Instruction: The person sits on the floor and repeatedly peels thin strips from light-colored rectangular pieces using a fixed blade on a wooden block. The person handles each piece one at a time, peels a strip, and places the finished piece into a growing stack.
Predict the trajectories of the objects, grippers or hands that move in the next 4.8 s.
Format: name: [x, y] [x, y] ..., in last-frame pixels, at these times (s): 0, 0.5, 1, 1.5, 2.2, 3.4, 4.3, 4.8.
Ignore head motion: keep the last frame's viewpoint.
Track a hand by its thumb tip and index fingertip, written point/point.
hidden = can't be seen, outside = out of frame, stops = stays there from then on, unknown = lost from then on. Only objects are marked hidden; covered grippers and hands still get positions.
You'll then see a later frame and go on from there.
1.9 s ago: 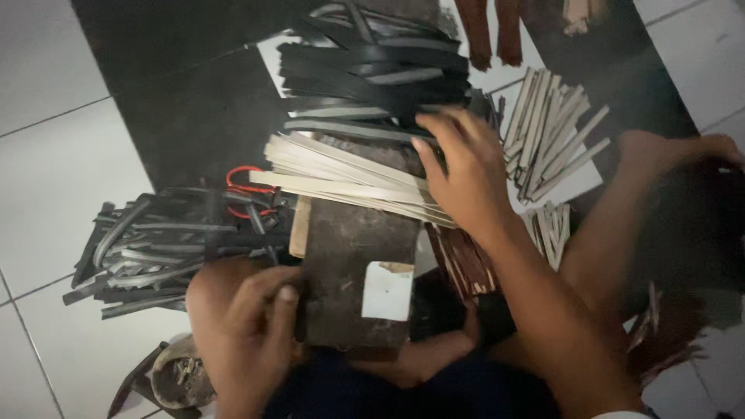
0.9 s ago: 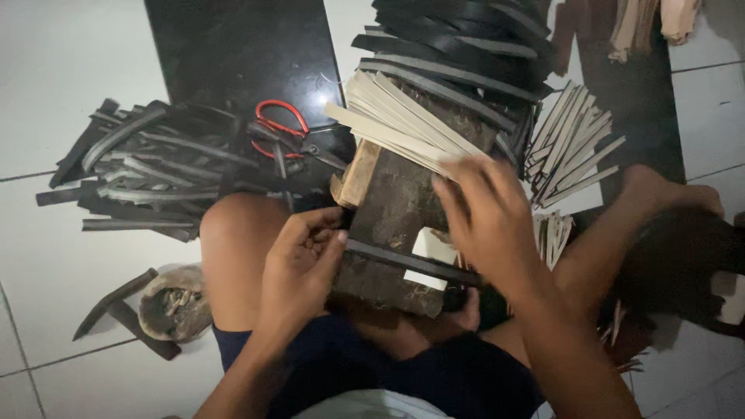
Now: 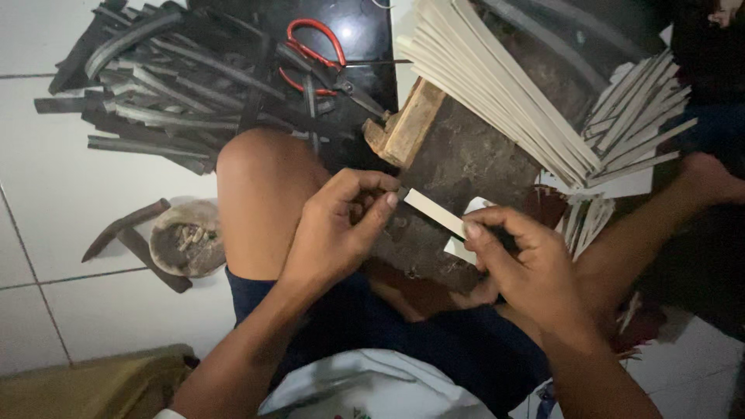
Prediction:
black strip with grey center: [448, 228] [446, 230] [448, 239] [447, 242] [449, 237] [451, 241] [456, 251] [454, 239]
cream strip: [454, 223] [446, 226] [446, 233] [445, 235] [442, 233] [445, 237] [456, 250] [454, 236]
left hand: [393, 200]/[392, 188] [399, 209]/[395, 196] [407, 203]/[395, 199] [403, 213]/[409, 202] [413, 267]/[434, 228] [407, 269]/[431, 234] [417, 278]/[447, 245] [427, 272]/[443, 233]
right hand: [469, 230]/[462, 223] [464, 236]/[460, 236] [459, 241]/[461, 230] [457, 247]/[456, 230] [458, 257]/[458, 231] [450, 247]/[463, 238] [479, 269]/[479, 251] [462, 248]/[470, 233]

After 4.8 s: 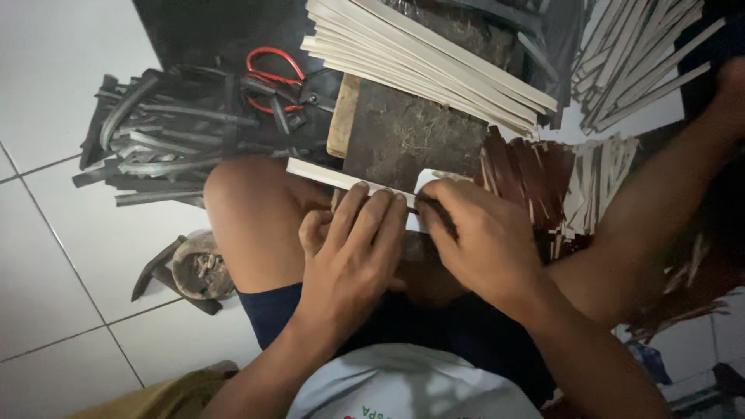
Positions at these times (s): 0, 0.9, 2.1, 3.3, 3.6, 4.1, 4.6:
black strip with grey center: [411, 203] [400, 205] [394, 205] [391, 200] [376, 191] [370, 192] [369, 193]
cream strip: [410, 200] [400, 205] [394, 205] [391, 200] [376, 191] [370, 192] [369, 192]
left hand: [392, 243]/[396, 199] [378, 239]/[387, 198] [397, 256]/[401, 210] [400, 255]/[399, 205] [394, 249]/[397, 200] [411, 256]/[410, 208] [421, 266]/[423, 215]
right hand: [421, 210]/[426, 193] [426, 218]/[429, 201] [453, 224]/[454, 218] [447, 222]/[446, 209] [428, 214]/[432, 197] [461, 229]/[459, 215] [459, 227]/[461, 216]

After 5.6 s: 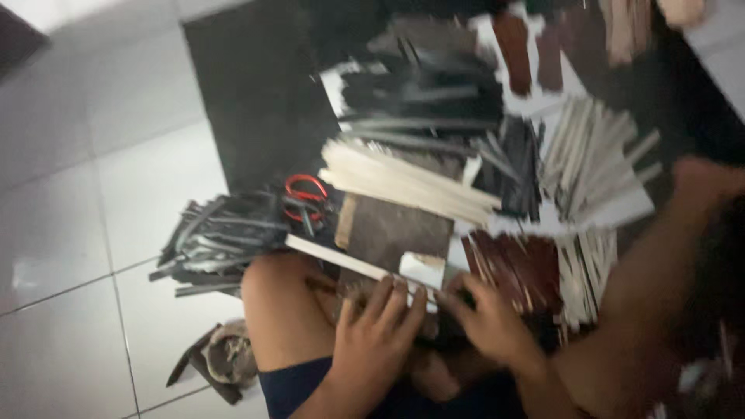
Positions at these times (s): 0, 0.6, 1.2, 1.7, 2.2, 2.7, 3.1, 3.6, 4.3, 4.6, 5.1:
black strip with grey center: [370, 272] [391, 248] [416, 277] [442, 306] [631, 185] hidden hidden hidden hidden hidden hidden
cream strip: [370, 271] [391, 247] [388, 244] [439, 307] [630, 185] hidden hidden hidden hidden hidden hidden
black strip with grey center: hidden hidden hidden hidden hidden [417, 162] [407, 154] [405, 253] [420, 287] [416, 282] [417, 289]
cream strip: hidden hidden hidden hidden hidden hidden hidden hidden hidden [417, 180] [424, 208]
left hand: [411, 324]/[420, 289] [434, 297]/[437, 268] [431, 253]/[423, 256] [371, 222]/[384, 224] [375, 293]/[387, 269] [336, 299]/[341, 285] [366, 295]/[368, 282] [334, 281]/[313, 250] [367, 275]/[352, 253] [381, 272]/[364, 255] [380, 315]/[373, 283]
right hand: [443, 296]/[448, 296] [483, 256]/[489, 259] [454, 240]/[460, 241] [482, 333]/[484, 329] [640, 283]/[632, 274] [532, 204]/[538, 190] [443, 148]/[441, 127] [431, 271]/[428, 257] [446, 189]/[444, 178] [446, 191]/[449, 184] [461, 256]/[456, 233]

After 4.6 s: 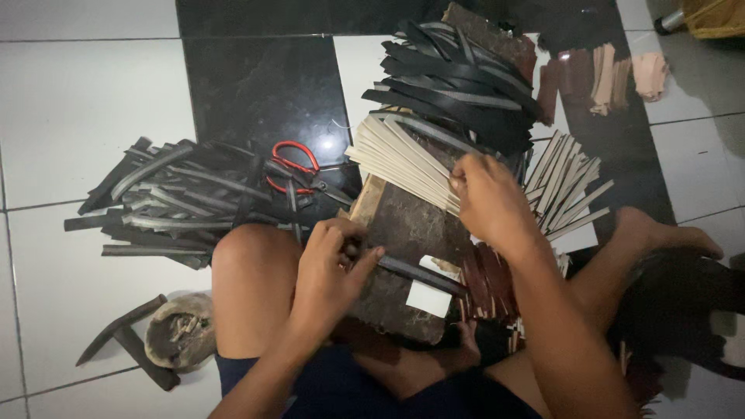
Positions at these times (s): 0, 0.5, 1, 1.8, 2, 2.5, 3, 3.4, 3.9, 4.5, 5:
black strip with grey center: [404, 269] [411, 277] [407, 285] [404, 288] [404, 291] [403, 290] [403, 290] [415, 293] stops
cream strip: [428, 163] [445, 195] [411, 277] [403, 277] [403, 279] [401, 278] [402, 280] [413, 284] [412, 282] [410, 280] [415, 284]
left hand: [379, 253]/[364, 232] [377, 300]/[378, 265] [363, 278]/[363, 259] [365, 269]/[360, 262] [361, 275]/[356, 256] [368, 272]/[358, 254] [367, 272]/[358, 255] [367, 287]/[382, 276] [384, 320]/[389, 282] [380, 317]/[387, 275] [386, 315]/[394, 277]
right hand: [458, 182]/[460, 174] [476, 253]/[476, 228] [429, 283]/[424, 279] [413, 280]/[413, 278] [417, 281]/[416, 280] [413, 283]/[412, 281] [414, 287]/[414, 284] [429, 288]/[433, 282] [426, 284]/[434, 276] [426, 285]/[428, 273] [435, 291]/[437, 282]

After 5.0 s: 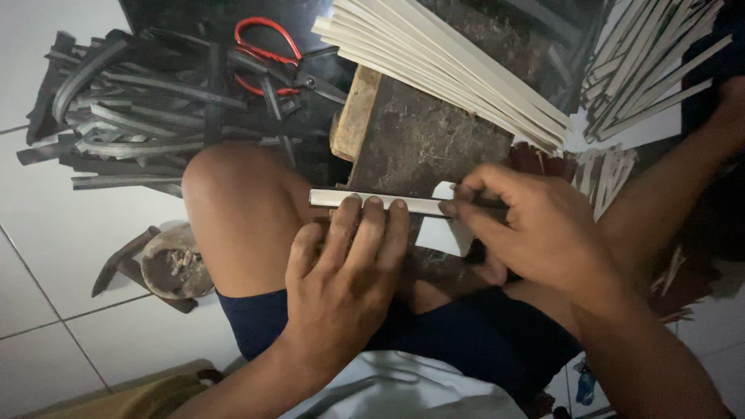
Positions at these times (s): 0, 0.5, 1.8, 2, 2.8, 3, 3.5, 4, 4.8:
black strip with grey center: [428, 207] [435, 210] [390, 210] [382, 209] [376, 210] [365, 212] [349, 213] [353, 215] [392, 188]
cream strip: [428, 207] [435, 209] [390, 208] [382, 209] [376, 209] [365, 212] [349, 213] [353, 215] [392, 188]
left hand: [390, 250]/[398, 204] [417, 263]/[425, 208] [411, 266]/[420, 217] [411, 270]/[431, 219] [468, 286]/[451, 223] [435, 271]/[441, 221] [432, 280]/[449, 228] [436, 274]/[456, 226] [445, 289]/[435, 248]
right hand: [456, 213]/[460, 200] [461, 217]/[469, 206] [474, 228]/[466, 213] [462, 225]/[460, 209] [485, 235]/[478, 214] [472, 233]/[470, 216] [476, 237]/[470, 217] [489, 258]/[474, 235] [471, 253]/[475, 240]

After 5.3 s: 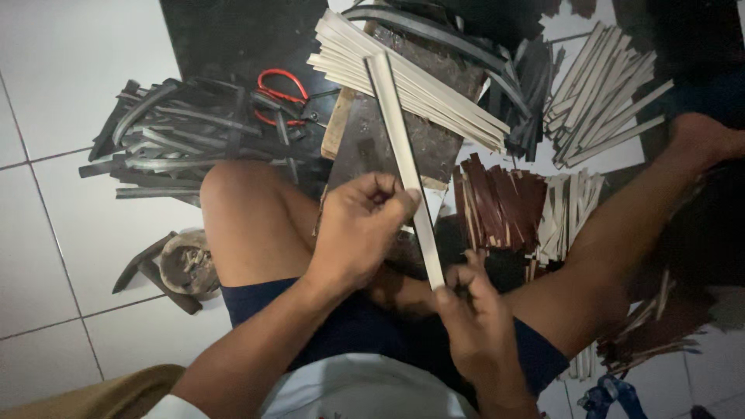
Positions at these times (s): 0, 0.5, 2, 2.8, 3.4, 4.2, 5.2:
black strip with grey center: [407, 175] [437, 221] hidden hidden hidden hidden hidden
cream strip: [407, 175] [435, 221] hidden hidden hidden hidden hidden
black strip with grey center: [442, 34] [442, 34] [411, 13] [369, 172] [350, 167] [357, 177] [370, 180]
cream strip: hidden hidden hidden [408, 70] [422, 195] [393, 194] [397, 199]
left hand: [412, 194]/[411, 203] [417, 116]/[418, 136] [339, 163]/[345, 150] [359, 208]/[364, 182] [347, 182]/[341, 157] [337, 176]/[339, 161] [343, 192]/[355, 177]
right hand: [439, 290]/[439, 290] [453, 335]/[458, 329] [451, 56]/[454, 42] [426, 92]/[432, 71] [435, 198]/[428, 181] [416, 201]/[417, 208] [418, 209]/[424, 209]

